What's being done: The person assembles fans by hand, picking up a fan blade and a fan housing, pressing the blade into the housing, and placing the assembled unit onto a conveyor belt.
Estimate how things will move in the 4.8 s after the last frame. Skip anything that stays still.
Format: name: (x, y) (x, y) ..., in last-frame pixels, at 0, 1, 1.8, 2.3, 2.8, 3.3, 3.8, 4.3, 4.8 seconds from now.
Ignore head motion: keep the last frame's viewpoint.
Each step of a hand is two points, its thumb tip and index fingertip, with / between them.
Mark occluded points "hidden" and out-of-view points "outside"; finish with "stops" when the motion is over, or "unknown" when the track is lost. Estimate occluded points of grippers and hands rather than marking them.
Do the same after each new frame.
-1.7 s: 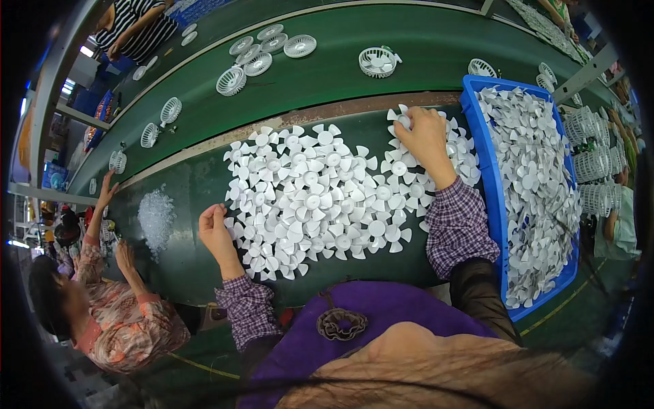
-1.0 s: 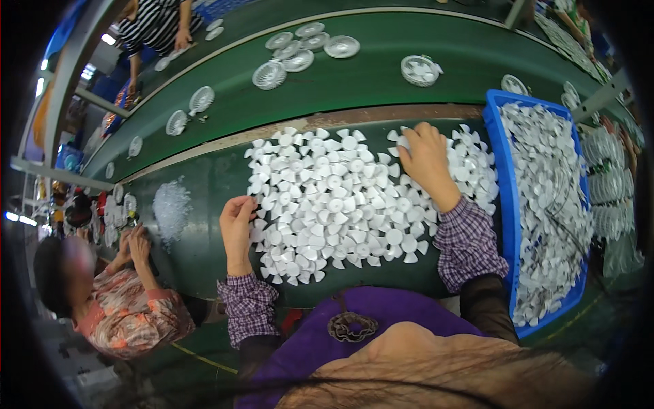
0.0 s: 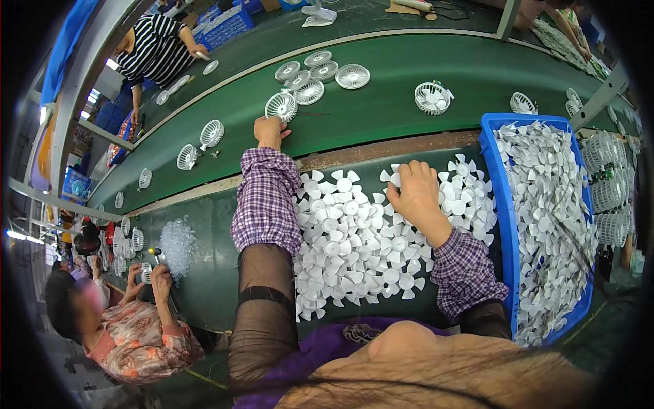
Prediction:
white round fan housing: (281, 106) (281, 242) (351, 213) (349, 227) (351, 232) (472, 101) stops
white plastic fan blade: (393, 178) (398, 173) (360, 209) (355, 226) (353, 229) (472, 100) stops
white plastic fan blade: hidden hidden hidden hidden hidden (383, 199) (382, 202) (385, 186) (382, 189)
left hand: (279, 117)/(275, 116) (295, 229)/(294, 213) (352, 239)/(344, 208) (344, 235)/(335, 217) (343, 237)/(338, 219) (274, 251)/(279, 247) (235, 253)/(236, 251) (238, 252)/(240, 250) (232, 255)/(235, 253)
right hand: (394, 185)/(402, 172) (394, 185)/(400, 172) (359, 232)/(357, 209) (356, 235)/(354, 209) (353, 236)/(355, 226) (387, 196)/(382, 182) (385, 207)/(384, 194) (391, 193)/(399, 186) (385, 202)/(385, 188)

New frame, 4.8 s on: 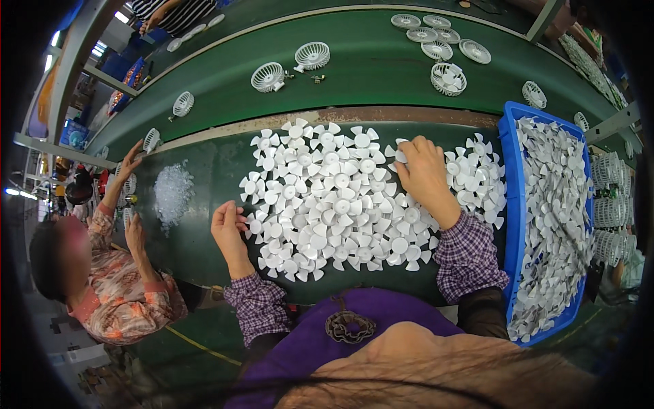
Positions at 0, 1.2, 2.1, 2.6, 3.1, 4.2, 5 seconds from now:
white round fan housing: (268, 77) (311, 47) (345, 45) (291, 117) (247, 207) (354, 185) (351, 197)
white round fan housing: (312, 55) (312, 55) (392, 58) (300, 112) (256, 158) stops
white plastic fan blade: (399, 152) (410, 146) (406, 145) (400, 145) (403, 151) (358, 184) (352, 201)
left hand: (230, 204)/(232, 203) (321, 54)/(311, 60) (357, 63)/(344, 55) (268, 120)/(273, 107) (246, 202)/(254, 189) (344, 201)/(337, 169) (352, 201)/(341, 182)
right hand: (399, 166)/(402, 152) (407, 160)/(415, 146) (395, 158)/(401, 144) (392, 162)/(399, 149) (404, 158)/(409, 141) (370, 199)/(371, 176) (367, 202)/(364, 170)

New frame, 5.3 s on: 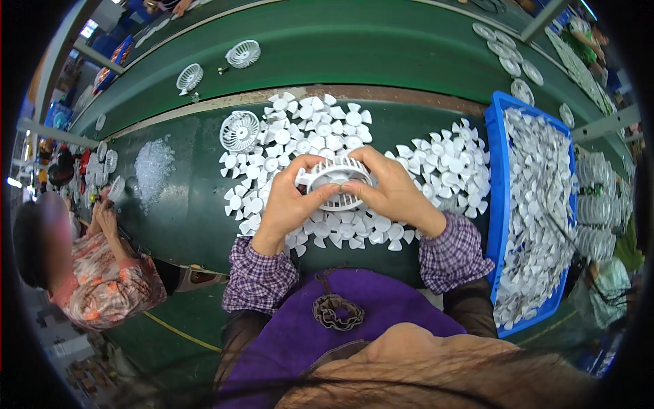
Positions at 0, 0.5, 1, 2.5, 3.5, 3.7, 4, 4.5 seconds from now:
white round fan housing: (338, 183) (508, 81) stops
white round fan housing: (240, 131) (240, 131) (235, 134) (354, 148) (349, 170) (403, 96) (445, 71) (445, 71)
white plastic fan blade: (338, 186) (504, 81) stops
white plastic fan blade: hidden (425, 142) (405, 133) (362, 150) (351, 168) (402, 95) (446, 71) (446, 71)
left hand: (335, 188)/(327, 167) (217, 165)/(215, 160) (228, 146)/(222, 143) (348, 173)/(344, 138) (342, 176)/(333, 149) (322, 178)/(322, 160) (313, 182)/(317, 171) (259, 85)/(251, 73)
right hand: (347, 188)/(349, 165) (414, 149)/(414, 134) (410, 144)/(418, 137) (359, 167)/(360, 142) (353, 174)/(356, 158) (413, 106)/(402, 101) (410, 116)/(412, 108) (388, 139)/(395, 116)

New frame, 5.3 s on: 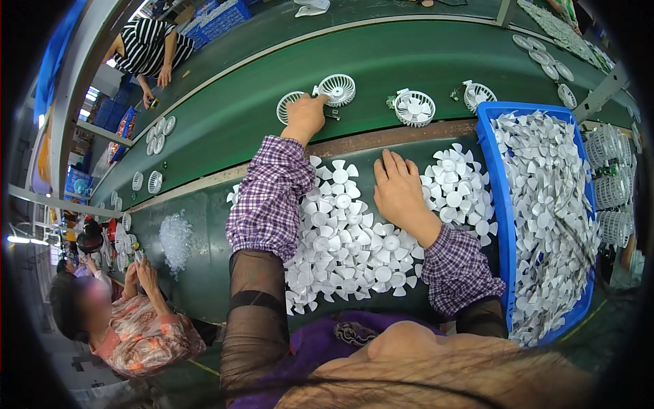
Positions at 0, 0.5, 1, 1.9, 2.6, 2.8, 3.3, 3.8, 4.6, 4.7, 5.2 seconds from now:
white round fan housing: (336, 90) (291, 141) (248, 222) (249, 207) (252, 219) (257, 226) (288, 235) (320, 225) (326, 227) (330, 229) (336, 230)
white round fan housing: (291, 106) hidden hidden hidden (225, 241) stops
white plastic fan blade: hidden hidden hidden (362, 199) (379, 186) (380, 185) (380, 185) (341, 212) (333, 224) (336, 221) (340, 231)
left hand: (315, 111)/(325, 94) (273, 148)/(275, 143) (237, 234)/(238, 227) (247, 213)/(241, 222) (245, 220)/(244, 226) (258, 228)/(263, 216) (291, 226)/(299, 210) (324, 232)/(323, 209) (333, 227)/(327, 210) (335, 228)/(329, 210) (337, 236)/(333, 216)

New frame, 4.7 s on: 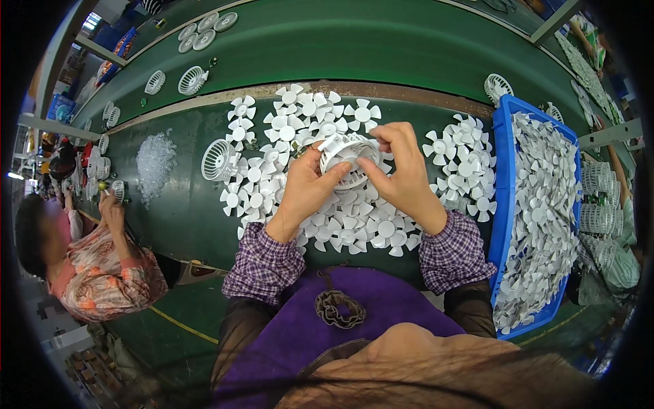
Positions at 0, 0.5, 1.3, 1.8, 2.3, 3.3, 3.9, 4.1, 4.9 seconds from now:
white round fan housing: (349, 161) (351, 166) (347, 99) (347, 99) (344, 91) (299, 79) stops
white round fan housing: (219, 161) (219, 161) (219, 161) (219, 161) (197, 160) (236, 151) (241, 147) (236, 156) (290, 122)
white plastic fan blade: (349, 158) (351, 170) (348, 99) (348, 99) (343, 94) (299, 79) stops
white plastic fan blade: hidden hidden hidden hidden hidden (351, 112) (180, 170) (177, 173) (278, 125)
left hand: (348, 165)/(343, 146) (348, 174)/(347, 153) (285, 151)/(291, 144) (179, 166)/(182, 165) (201, 163)/(206, 156) (263, 147)/(262, 135) (280, 159)/(278, 132) (281, 149)/(277, 134) (277, 152)/(272, 130)
right hand: (364, 159)/(371, 135) (359, 175)/(358, 145) (385, 134)/(384, 126) (384, 135)/(381, 114) (377, 105)/(379, 99) (396, 111)/(396, 102) (291, 154)/(284, 132) (288, 157)/(279, 137) (342, 117)/(345, 109)

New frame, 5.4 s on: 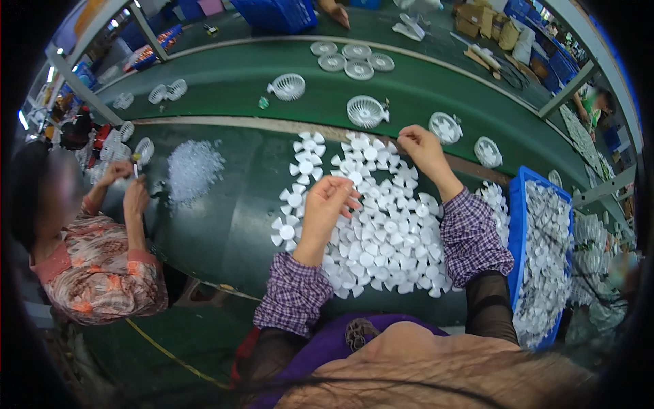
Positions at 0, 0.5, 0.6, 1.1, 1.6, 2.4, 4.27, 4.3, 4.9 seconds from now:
white round fan housing: (365, 110) (378, 122) (380, 120) (365, 191) (360, 192) (356, 190) (432, 163) (439, 156) (459, 133)
white plastic fan blade: hidden hidden hidden hidden (425, 214) (440, 191) (431, 163) (438, 156) (460, 133)
left hand: (347, 185)/(350, 184) (349, 187)/(351, 187) (347, 187)/(352, 187) (348, 197)/(355, 184) (344, 197)/(349, 184) (345, 195)/(348, 183) (372, 208)/(374, 198) (370, 206)/(373, 199) (366, 202)/(369, 201)
right hand: (402, 139)/(401, 136) (385, 134)/(390, 128) (390, 139)/(398, 132) (427, 184)/(423, 169) (432, 224)/(431, 201) (448, 196)/(447, 182) (436, 176)/(436, 167) (449, 167)/(448, 159) (402, 139)/(400, 113)

